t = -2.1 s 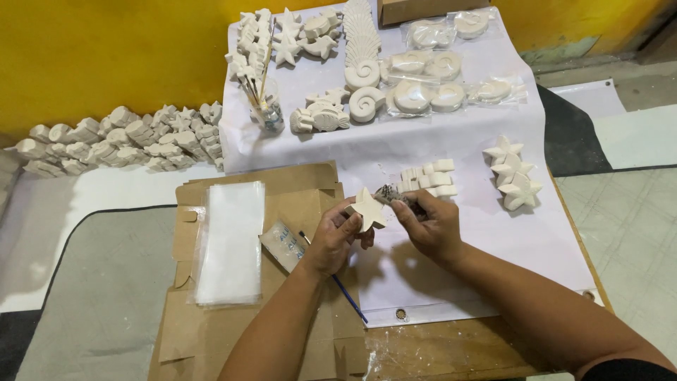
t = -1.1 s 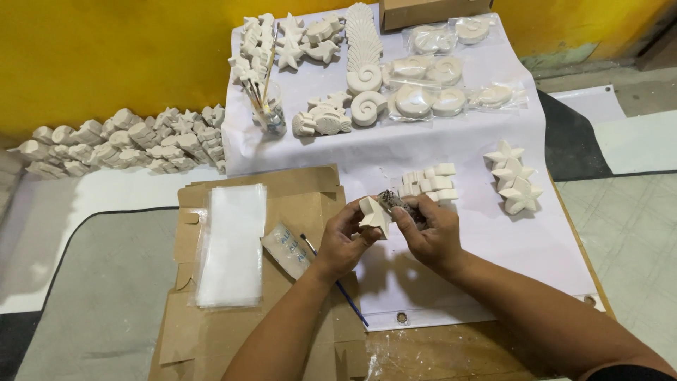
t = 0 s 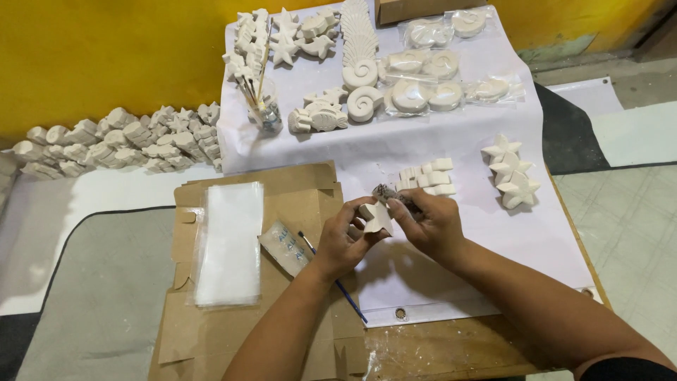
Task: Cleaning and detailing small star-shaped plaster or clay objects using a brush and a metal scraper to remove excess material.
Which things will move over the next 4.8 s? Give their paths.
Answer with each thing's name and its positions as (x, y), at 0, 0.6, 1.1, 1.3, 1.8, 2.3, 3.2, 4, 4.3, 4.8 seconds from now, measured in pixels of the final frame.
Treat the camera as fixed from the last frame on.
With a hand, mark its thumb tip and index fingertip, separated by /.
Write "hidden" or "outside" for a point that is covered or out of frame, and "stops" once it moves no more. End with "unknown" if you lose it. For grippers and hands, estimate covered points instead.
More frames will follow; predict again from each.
white plaster star: (376, 218) (376, 220) (373, 219) (373, 219) (372, 218) (373, 222) (381, 237) (380, 237) (379, 229) (382, 229)
dark dusty sanding scraper: (395, 201) (396, 203) (394, 208) (396, 206) (394, 209) (386, 215) (388, 220) (388, 219) (390, 212) (391, 209)
left hand: (389, 235)/(373, 202) (390, 234)/(374, 201) (389, 233)/(372, 201) (388, 232)/(371, 199) (386, 231)/(371, 200) (387, 233)/(372, 199) (385, 248)/(388, 220) (385, 246)/(388, 217) stops
right hand: (391, 202)/(399, 204) (391, 203)/(398, 208) (389, 209)/(396, 214) (390, 204)/(397, 209) (388, 210)/(394, 214) (387, 216)/(390, 220) (386, 223)/(391, 226) (385, 223)/(392, 226) (388, 214)/(396, 220) (388, 210)/(396, 215)

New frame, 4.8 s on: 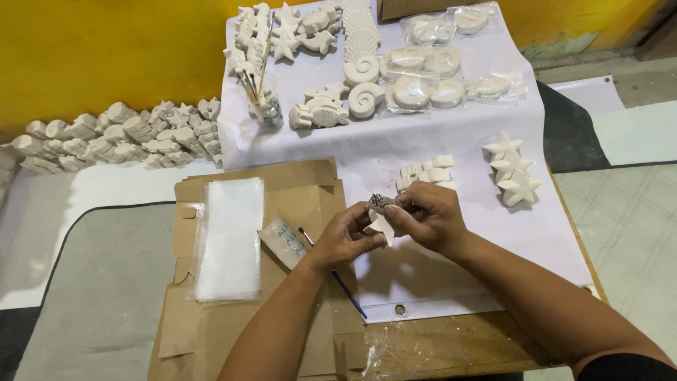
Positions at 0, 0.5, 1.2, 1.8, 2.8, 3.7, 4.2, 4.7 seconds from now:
white plaster star: (383, 225) (385, 227) (335, 181) (333, 179) (312, 171) (333, 180) (343, 183) (348, 186)
dark dusty sanding scraper: (392, 205) (396, 197) (386, 210) (377, 250) stops
blue paintbrush: (334, 273) (334, 273) (334, 273) (334, 273) (332, 254) (393, 215) (419, 191) (425, 193)
left hand: (386, 240)/(388, 211) (388, 242)/(390, 213) (345, 193)/(326, 167) (337, 191)/(321, 167) (315, 194)/(301, 161) (342, 196)/(325, 169) (349, 197)/(335, 172) (351, 201)/(339, 175)
right hand: (390, 206)/(397, 212) (392, 198)/(401, 203) (383, 212)/(389, 211) (365, 246)/(365, 234) (356, 302)/(350, 306) (380, 218)/(381, 213) (406, 191)/(399, 186) (411, 189)/(401, 195)

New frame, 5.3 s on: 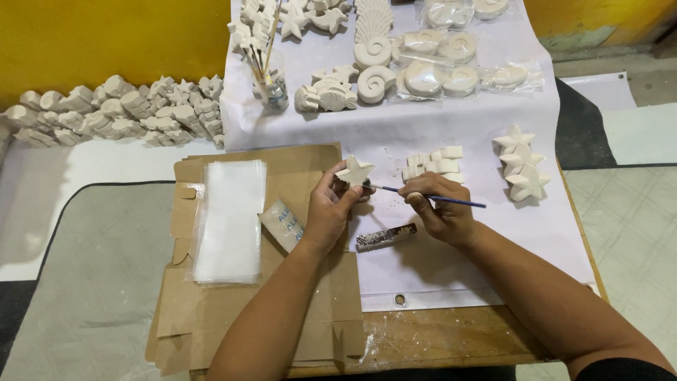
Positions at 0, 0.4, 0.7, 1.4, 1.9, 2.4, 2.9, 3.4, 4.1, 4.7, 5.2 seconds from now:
blue paintbrush: (425, 196) (428, 198) (425, 199) (430, 194) (430, 198) (432, 200) (433, 205) (441, 200) (427, 208) (439, 203) (449, 188)
left hand: (360, 189)/(349, 161) (360, 190)/(349, 161) (359, 189)/(348, 161) (358, 190)/(348, 162) (360, 192)/(350, 164) (361, 192)/(350, 163) (357, 188)/(356, 166) (354, 186)/(362, 174) (362, 194)/(348, 164) (368, 198)/(356, 168) (368, 198)/(363, 171)
right hand: (412, 193)/(404, 198) (411, 194)/(404, 197) (412, 195)/(405, 203) (419, 191)/(409, 192) (420, 191)/(410, 193) (419, 195)/(410, 196) (420, 201)/(410, 198) (431, 197)/(418, 190) (413, 202)/(404, 198) (429, 198)/(415, 195) (438, 181)/(421, 182)

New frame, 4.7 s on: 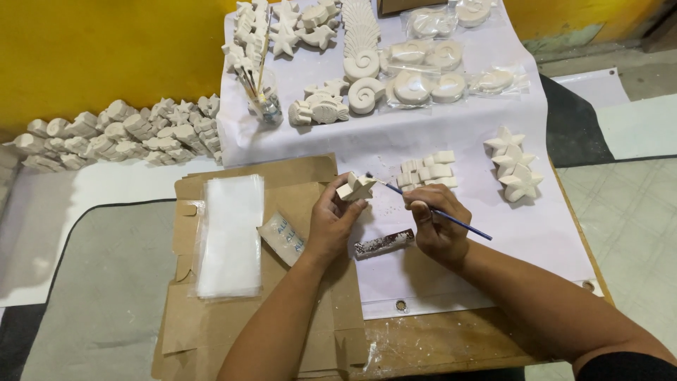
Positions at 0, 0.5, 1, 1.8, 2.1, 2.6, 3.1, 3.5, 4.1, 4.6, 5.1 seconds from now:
blue paintbrush: (429, 206) (437, 192) (434, 197) (438, 199) (435, 202) (425, 206) (436, 196) (433, 204) (437, 201) (430, 213) (433, 211)
right hand: (418, 203)/(405, 200) (426, 186)/(411, 188) (426, 193)/(407, 196) (428, 194)/(411, 193) (424, 197)/(410, 194) (416, 203)/(401, 200) (429, 191)/(409, 194) (422, 200)/(407, 200) (428, 196)/(410, 200) (417, 210)/(405, 210) (427, 209)/(408, 205)

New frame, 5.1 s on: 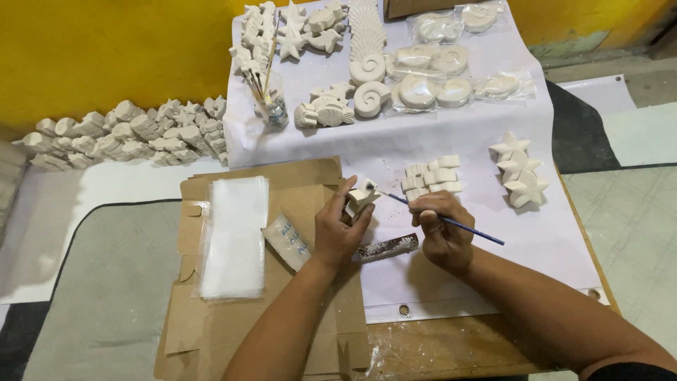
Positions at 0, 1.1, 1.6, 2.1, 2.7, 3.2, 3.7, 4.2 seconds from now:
right hand: (430, 213)/(411, 209) (434, 211)/(415, 208) (429, 210)/(412, 210) (433, 212)/(411, 212) (431, 212)/(410, 209) (423, 215)/(406, 211) (418, 213)/(403, 210) (416, 216)/(404, 210)

